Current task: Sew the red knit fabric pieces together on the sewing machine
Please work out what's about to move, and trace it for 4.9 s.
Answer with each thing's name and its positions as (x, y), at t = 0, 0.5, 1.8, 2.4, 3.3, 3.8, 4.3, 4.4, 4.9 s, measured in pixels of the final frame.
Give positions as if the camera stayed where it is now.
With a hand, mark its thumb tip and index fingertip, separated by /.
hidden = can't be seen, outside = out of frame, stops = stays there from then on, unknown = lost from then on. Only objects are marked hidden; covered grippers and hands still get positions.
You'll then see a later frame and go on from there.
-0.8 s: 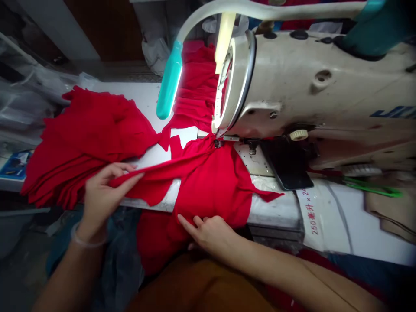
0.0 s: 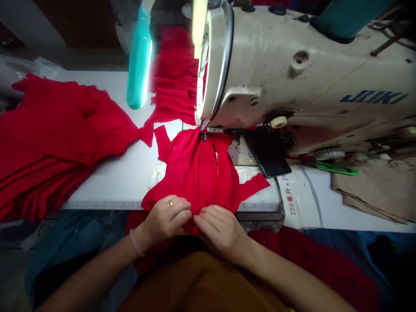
red knit garment piece: (198, 173) (202, 173) (205, 165) (201, 166) (201, 166) (196, 161) (195, 154) (194, 152) (198, 154)
left hand: (194, 222)/(194, 217) (188, 197)/(205, 188) (189, 161)/(200, 152) (201, 183)/(201, 179) (206, 188)/(210, 185) (195, 171)/(205, 163) (198, 148)/(202, 144) (196, 144)/(197, 141) (200, 156)/(196, 152)
right hand: (198, 226)/(192, 225) (213, 195)/(209, 188) (238, 205)/(234, 209) (203, 222)/(202, 199) (202, 223)/(197, 206) (204, 196)/(201, 182) (198, 168)/(197, 156) (197, 165)/(195, 153) (210, 153)/(208, 152)

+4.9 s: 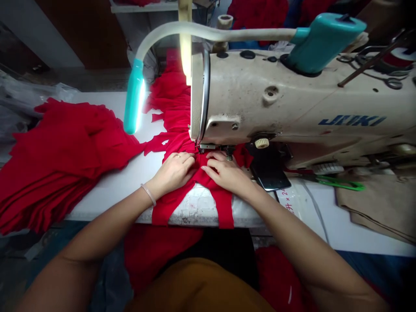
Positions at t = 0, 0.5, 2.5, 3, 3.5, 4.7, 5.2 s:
red knit garment piece: (195, 169) (194, 165) (168, 122) stops
red knit fabric panel: hidden hidden (55, 141) (59, 142) (178, 216) (165, 197) (172, 192)
left hand: (196, 171)/(194, 167) (198, 175)/(198, 162) (141, 151)/(140, 133) (78, 142)/(82, 135) (175, 184)/(176, 174) unknown
right hand: (206, 167)/(205, 166) (208, 168)/(202, 153) (215, 168)/(215, 159) (207, 217)/(197, 202) (190, 204)/(188, 200) (252, 214)/(237, 214) (190, 221)/(188, 219)

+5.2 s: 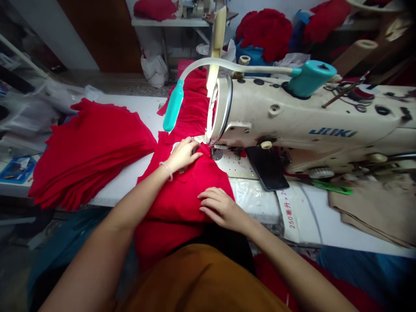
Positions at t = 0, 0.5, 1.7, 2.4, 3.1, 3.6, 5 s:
red knit fabric panel: (185, 185) (184, 181) (217, 200) (206, 186) (203, 185) (203, 185) (218, 186)
red knit fabric panel: hidden hidden (164, 237) (164, 237) (167, 239) (171, 239) (180, 185)
left hand: (199, 151)/(199, 147) (199, 146)/(199, 140) (178, 195)/(180, 162) (175, 193)/(196, 165) (197, 228)/(202, 230) (197, 221)/(196, 218) (203, 159)/(205, 157)
right hand: (201, 209)/(199, 208) (201, 203)/(197, 192) (264, 216)/(264, 200) (222, 199)/(225, 198) (207, 237)/(197, 234) (209, 242)/(209, 247) (214, 188)/(208, 188)

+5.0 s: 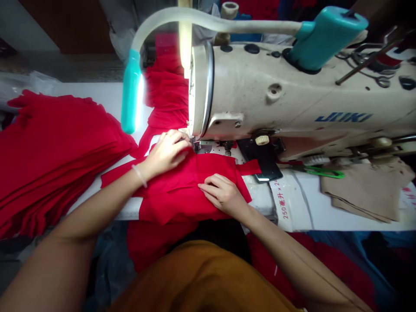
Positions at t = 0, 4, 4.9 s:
red knit fabric panel: (208, 184) (199, 168) (194, 166)
red knit fabric panel: (166, 189) hidden (159, 170)
right hand: (204, 189)/(198, 189) (254, 219)/(261, 231) (199, 237)/(196, 233)

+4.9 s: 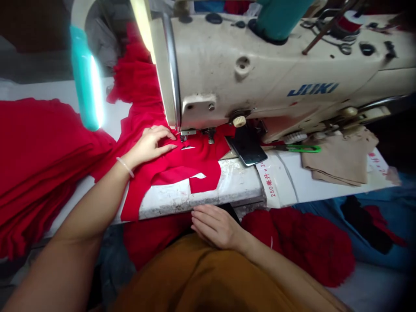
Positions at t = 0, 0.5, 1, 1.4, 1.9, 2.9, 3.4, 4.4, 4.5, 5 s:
red knit fabric panel: (182, 160) (180, 162) (194, 172) (196, 175) (197, 176) (192, 178) (188, 176) (195, 177) stops
red knit fabric panel: (146, 169) (145, 169) (162, 191) (167, 189) (167, 191) (157, 173) (160, 176) (165, 176) (164, 175) (163, 167)
left hand: (176, 145)/(174, 141) (166, 135)/(174, 133) (175, 156)/(171, 156) (181, 159)/(183, 148) (176, 155)/(182, 152) (171, 195)/(181, 176) (181, 228)/(182, 229) (184, 205)/(192, 197) (184, 204)/(192, 196) (176, 192)/(189, 180)
right hand: (194, 228)/(190, 225) (219, 189)/(213, 178) (191, 138)/(188, 135) (191, 155)/(186, 139) (193, 166)/(186, 161) (189, 224)/(184, 218) (188, 223)/(176, 213) (194, 224)/(197, 220) (195, 227)/(198, 222) (192, 162)/(184, 151)

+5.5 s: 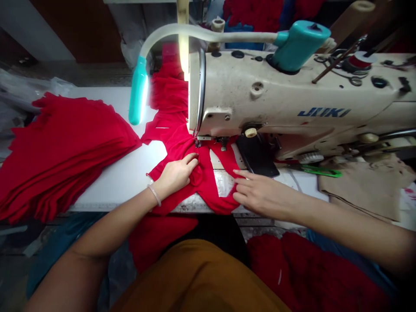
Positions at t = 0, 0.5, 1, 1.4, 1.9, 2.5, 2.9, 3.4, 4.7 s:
red knit fabric panel: (203, 169) (202, 170) (201, 175) (201, 175) (201, 170) (200, 167) (198, 164) (195, 159) (202, 158)
green thread snips: (322, 172) (322, 172) (322, 172) (322, 172) (322, 172) (322, 172) (322, 172) (322, 172) (334, 171)
left hand: (183, 171)/(195, 163) (190, 166)/(193, 163) (189, 172)/(191, 168) (192, 181)/(196, 177) (195, 190)/(199, 186) (193, 181)/(198, 178) (191, 164)/(196, 161) (190, 148)/(193, 141) (188, 155)/(195, 152)
right hand: (238, 193)/(239, 198) (190, 225)/(195, 209) (187, 230)/(190, 212) (185, 228)/(184, 204) (185, 226)/(184, 208) (203, 172)/(197, 160) (201, 183)/(198, 176) (191, 173)/(190, 171) (328, 164)/(322, 152)

